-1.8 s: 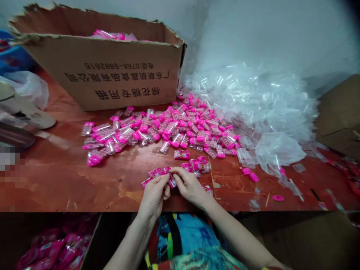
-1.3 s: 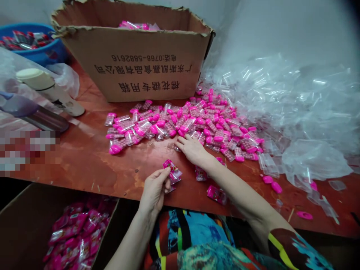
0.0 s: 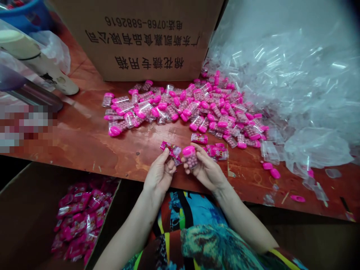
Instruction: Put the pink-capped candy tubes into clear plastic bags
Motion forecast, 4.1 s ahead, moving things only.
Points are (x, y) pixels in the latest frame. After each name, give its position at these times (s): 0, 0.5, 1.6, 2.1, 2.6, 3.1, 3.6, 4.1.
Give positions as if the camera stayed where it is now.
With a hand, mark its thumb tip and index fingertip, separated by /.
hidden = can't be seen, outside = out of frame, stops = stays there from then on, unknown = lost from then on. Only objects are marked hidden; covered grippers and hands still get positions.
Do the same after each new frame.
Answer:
pink-capped candy tube: (190, 156) (193, 158) (191, 160) (191, 159) (189, 160) (191, 164) (189, 159) (191, 159)
pink printed plastic sleeve: (171, 151) (176, 151) (180, 149) (178, 150) (177, 151) (177, 152) (181, 149) (184, 152)
left hand: (171, 147)/(168, 154) (179, 148)/(174, 156) (190, 153)/(187, 169) (189, 154)/(187, 167) (188, 156)/(192, 163) (190, 154)/(184, 166) (189, 156)/(188, 166) (194, 160)/(191, 168)
right hand: (196, 151)/(188, 146) (188, 162)/(192, 149) (191, 165)/(189, 152) (190, 164)/(191, 151) (191, 165)/(190, 153) (187, 171)/(188, 155) (193, 164)/(190, 153) (194, 163)/(189, 153)

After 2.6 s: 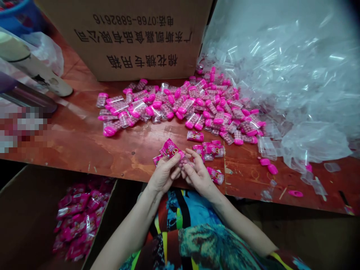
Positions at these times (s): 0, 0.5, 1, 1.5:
left hand: (181, 154)/(186, 161) (184, 152)/(178, 164) (182, 154)/(182, 165) (188, 158)/(186, 166)

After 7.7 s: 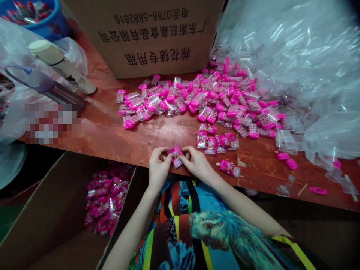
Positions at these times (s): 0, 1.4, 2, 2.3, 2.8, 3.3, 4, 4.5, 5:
pink-capped candy tube: hidden hidden hidden hidden (142, 110) (178, 125) (196, 140) stops
pink printed plastic sleeve: (176, 155) (177, 138) (182, 142) (176, 140) (139, 123) (162, 133) (178, 137) (181, 138) (181, 139)
left hand: (172, 154)/(170, 151) (177, 145)/(175, 148) (187, 142)/(184, 152) (176, 138)/(178, 149) (144, 125)/(147, 130) (164, 130)/(165, 133) (178, 136)/(179, 139) (179, 137)/(180, 139) (182, 136)/(182, 143)
right hand: (180, 156)/(181, 153) (184, 147)/(179, 142) (188, 142)/(184, 141) (183, 140)/(178, 136) (153, 112)/(144, 104) (172, 127)/(172, 127) (196, 143)/(195, 139) stops

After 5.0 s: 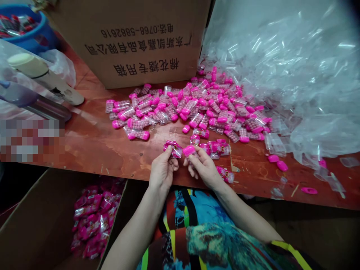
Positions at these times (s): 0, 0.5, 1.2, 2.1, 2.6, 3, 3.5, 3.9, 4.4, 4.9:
pink printed plastic sleeve: (173, 149) (176, 150) (184, 151) (181, 146) (182, 146) (188, 153) hidden hidden hidden hidden
pink printed plastic sleeve: hidden hidden (172, 147) (172, 147) (172, 147) (172, 147) (169, 147) (170, 151) (180, 156) (181, 146)
left hand: (174, 145)/(175, 153) (177, 147)/(176, 155) (181, 147)/(183, 159) (190, 151)/(190, 161) (191, 149)/(192, 161) (197, 160)/(200, 171) (172, 158)/(172, 151) (173, 158)/(169, 155) (178, 153)/(169, 150) (187, 149)/(184, 155)
right hand: (189, 155)/(188, 151) (194, 157)/(192, 153) (192, 160)/(189, 151) (192, 161)/(193, 150) (193, 158)/(193, 149) (202, 155)/(198, 151) (174, 160)/(171, 147) (178, 159)/(173, 154) (189, 158)/(189, 144) (186, 149)/(185, 147)

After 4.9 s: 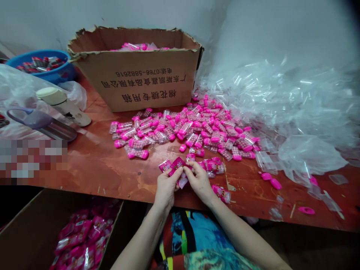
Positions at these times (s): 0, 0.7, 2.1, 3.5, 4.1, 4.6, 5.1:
pink-capped candy tube: (138, 154) (138, 154) (192, 167) (199, 170) (198, 173) (198, 174) (191, 176)
pink printed plastic sleeve: (178, 165) (175, 155) (167, 170) (184, 170) (187, 170) (186, 171) (180, 166)
left hand: (184, 167)/(181, 174) (172, 160)/(166, 157) (173, 165)/(174, 172) (188, 167)/(188, 176) (187, 165)/(185, 172) (196, 172)/(192, 186) (189, 168)/(189, 182)
right hand: (184, 168)/(183, 166) (182, 157)/(183, 163) (183, 165)/(186, 167) (189, 168)/(193, 161) (196, 174)/(192, 166) (194, 177)/(193, 166) (196, 179)/(189, 168)

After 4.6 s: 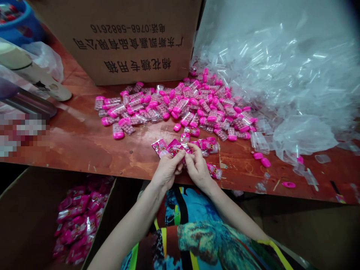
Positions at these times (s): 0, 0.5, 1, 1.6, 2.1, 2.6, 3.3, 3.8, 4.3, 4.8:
pink-capped candy tube: (189, 151) (182, 154) (181, 150) (181, 151) (179, 153) (177, 152) (180, 155) hidden hidden hidden
pink printed plastic sleeve: (177, 148) (170, 143) (171, 141) (169, 143) (169, 146) (173, 149) (179, 155) hidden hidden hidden
pink printed plastic sleeve: (160, 147) (160, 147) (160, 147) (160, 147) (160, 147) (160, 147) (160, 147) (156, 147) (158, 140) (205, 141)
left hand: (187, 149)/(182, 163) (179, 145)/(179, 160) (180, 148)/(177, 163) (181, 147)/(181, 157) (179, 147)/(179, 156) (183, 153)/(183, 164) (166, 156)/(170, 167) (154, 152)/(157, 162) (168, 146)/(165, 155) (198, 145)/(192, 153)
right hand: (185, 154)/(185, 145) (186, 157)/(180, 146) (183, 154)/(178, 142) (181, 155)/(178, 143) (179, 161)/(181, 144) (180, 159)/(182, 142) (197, 150)/(202, 136) (163, 151)/(161, 147) (171, 148)/(168, 141) (196, 147)/(190, 142)

